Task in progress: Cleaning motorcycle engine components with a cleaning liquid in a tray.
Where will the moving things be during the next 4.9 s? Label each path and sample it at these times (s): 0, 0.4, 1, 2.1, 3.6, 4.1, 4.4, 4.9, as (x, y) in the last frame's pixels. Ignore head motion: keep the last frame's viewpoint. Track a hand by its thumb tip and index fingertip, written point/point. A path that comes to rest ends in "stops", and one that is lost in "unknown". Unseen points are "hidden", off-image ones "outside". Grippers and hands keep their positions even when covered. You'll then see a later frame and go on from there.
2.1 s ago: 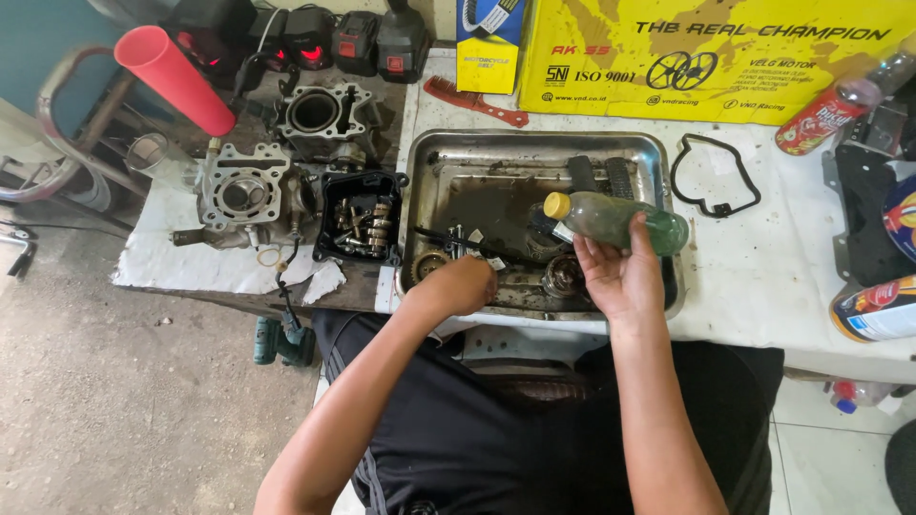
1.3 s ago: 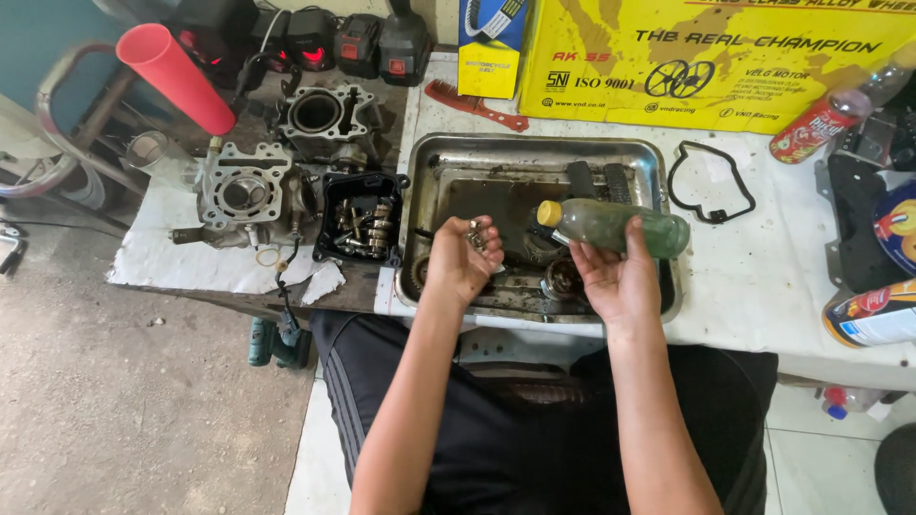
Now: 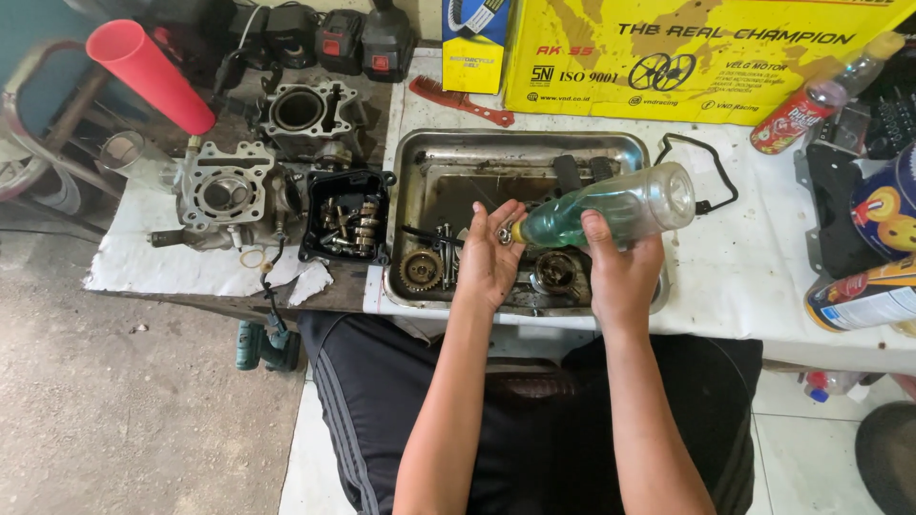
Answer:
left hand: (472, 201)/(512, 200) (478, 201)/(516, 202) (476, 206)/(512, 205) (495, 216)/(514, 207) (495, 226)/(513, 208) (507, 237)/(513, 212) (495, 223)/(514, 217) (494, 226)/(512, 218)

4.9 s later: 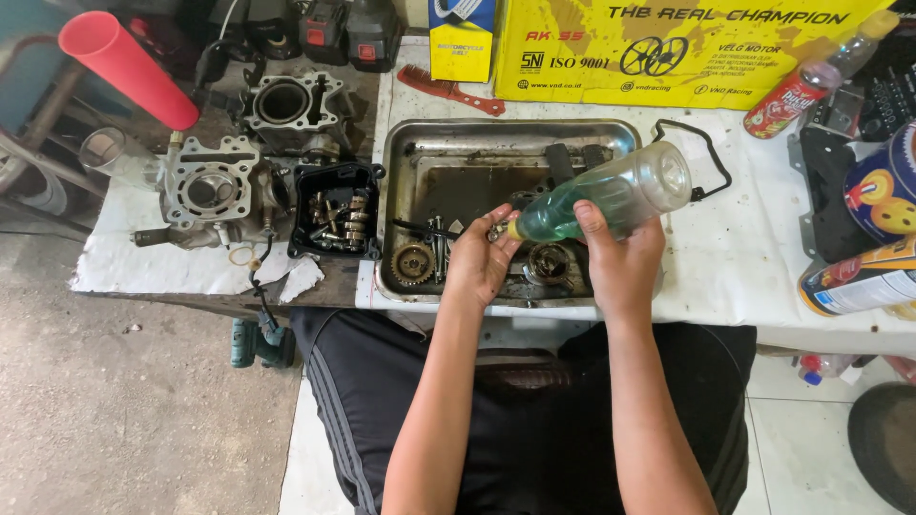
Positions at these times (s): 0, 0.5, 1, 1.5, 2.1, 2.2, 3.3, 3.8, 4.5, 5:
clear plastic bottle of green liquid with yellow cap: (604, 197) (613, 209) (636, 200) (637, 201) (625, 205) stops
left hand: (487, 215)/(505, 206) (506, 213)/(516, 210) (478, 213)/(479, 225) (481, 219)/(481, 219) (331, 184)/(330, 184) (330, 185)/(331, 185) (420, 262)/(412, 267) (418, 264)/(414, 263) (440, 261)/(442, 252) (468, 228)/(468, 223)
right hand: (569, 203)/(605, 182) (644, 188)/(616, 204) (671, 187)/(640, 200) (669, 184)/(640, 197) (652, 187)/(629, 196) stops

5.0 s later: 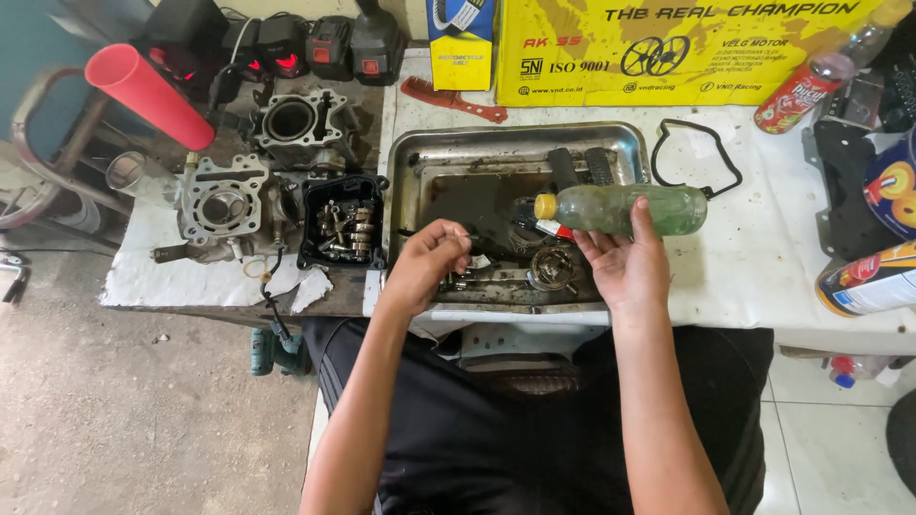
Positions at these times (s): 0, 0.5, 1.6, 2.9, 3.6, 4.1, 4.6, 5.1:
few small black parts: (469, 239) (468, 237) (504, 235) (511, 243) (513, 246) (512, 245) hidden hidden
left hand: (468, 241)/(468, 236) (452, 206)/(466, 200) (475, 203)/(504, 200) (504, 232)/(507, 209) (504, 252)/(501, 215) (500, 245)/(502, 217) (513, 246)/(504, 214) (499, 226)/(512, 231)
right hand: (648, 194)/(628, 202) (653, 190)/(630, 199) (601, 192)/(633, 182) (597, 203)/(631, 189) (605, 203)/(637, 189) (596, 204)/(629, 189) (596, 201)/(627, 187) (636, 195)/(623, 215)

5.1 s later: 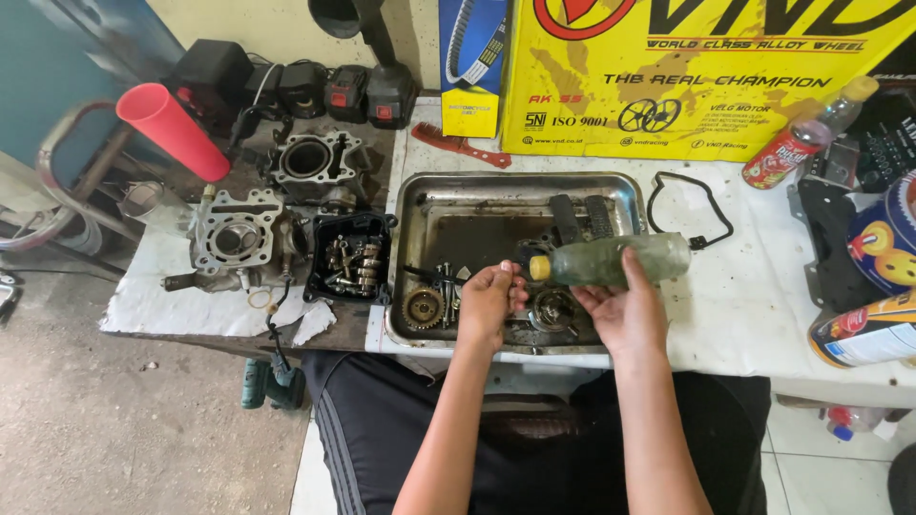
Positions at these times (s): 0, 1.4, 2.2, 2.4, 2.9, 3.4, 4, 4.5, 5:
long black chain guide: (435, 276) (435, 276) (435, 276) (435, 276) (435, 276) (435, 276) (435, 276) (467, 274) (487, 277)
left hand: (505, 264)/(517, 269) (414, 246)/(409, 252) (355, 226)/(357, 221) (391, 233)/(393, 231) (461, 301)/(449, 292) (471, 303)/(460, 300) (414, 258)/(416, 269) (437, 289)/(428, 288) (435, 300)/(426, 298)

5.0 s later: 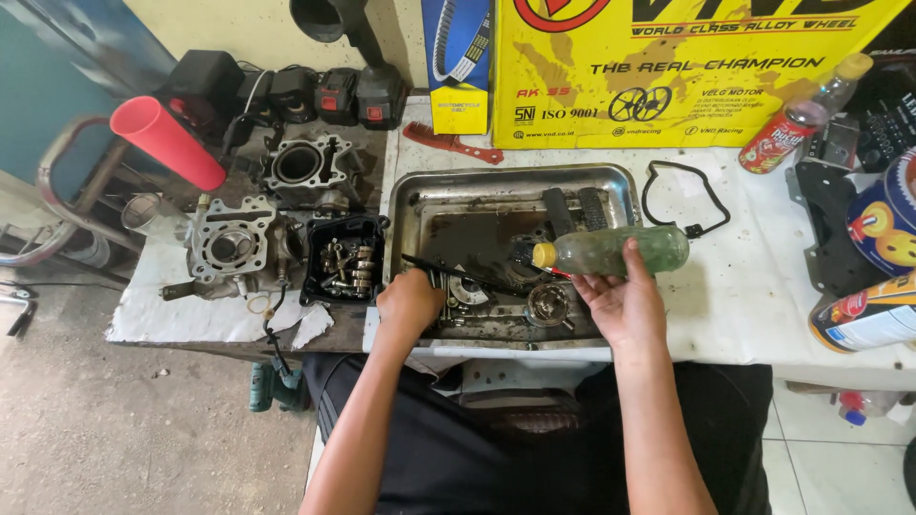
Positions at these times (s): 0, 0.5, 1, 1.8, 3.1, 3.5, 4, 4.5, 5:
handful of dark metal nuts and washers: hidden (404, 284) (422, 275) hidden (421, 262) hidden hidden hidden hidden
left hand: (431, 296)/(422, 295) (405, 255)/(415, 267) (422, 245)/(434, 259) (463, 284)/(461, 289) (419, 228)/(430, 242) (423, 277)/(417, 282) (411, 289)/(410, 289) (424, 281)/(422, 285) (425, 284)/(417, 281)

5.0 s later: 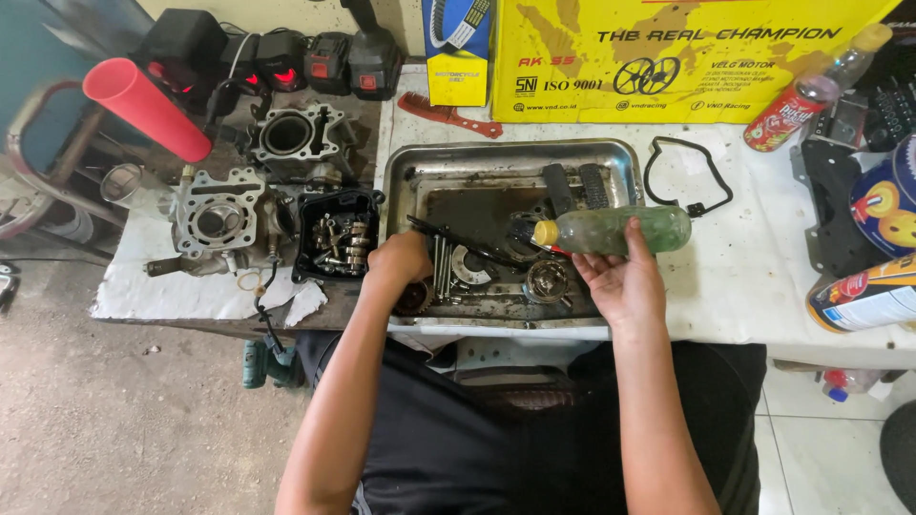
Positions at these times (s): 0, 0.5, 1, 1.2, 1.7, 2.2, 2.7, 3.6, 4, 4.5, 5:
clear plastic bottle of green liquid with yellow cap: (614, 230) (615, 231) (613, 233) (613, 230) (618, 231) (617, 223) (603, 222) (608, 212) (606, 212) (602, 214) (595, 216)
handful of dark metal nuts and washers: hidden hidden hidden hidden (472, 243) (506, 251) (507, 254) (510, 260) (512, 260) (513, 264) (506, 256)
left hand: (421, 262)/(412, 259) (413, 259)/(415, 256) (429, 257)/(418, 253) (446, 237)/(440, 236) (466, 223)/(476, 213) (477, 220)/(510, 215) (477, 221)/(509, 218) (489, 229)/(514, 222) (490, 234)/(512, 221) (472, 224)/(511, 220) (462, 226)/(501, 223)
right hand: (641, 211)/(618, 232) (643, 209)/(620, 234) (640, 210)/(618, 233) (641, 208)/(617, 233) (649, 207)/(623, 228) (616, 212)/(639, 207) (573, 222)/(598, 207) (581, 212)/(609, 195) (578, 213)/(609, 196) (573, 212)/(604, 195) (564, 214)/(591, 199)

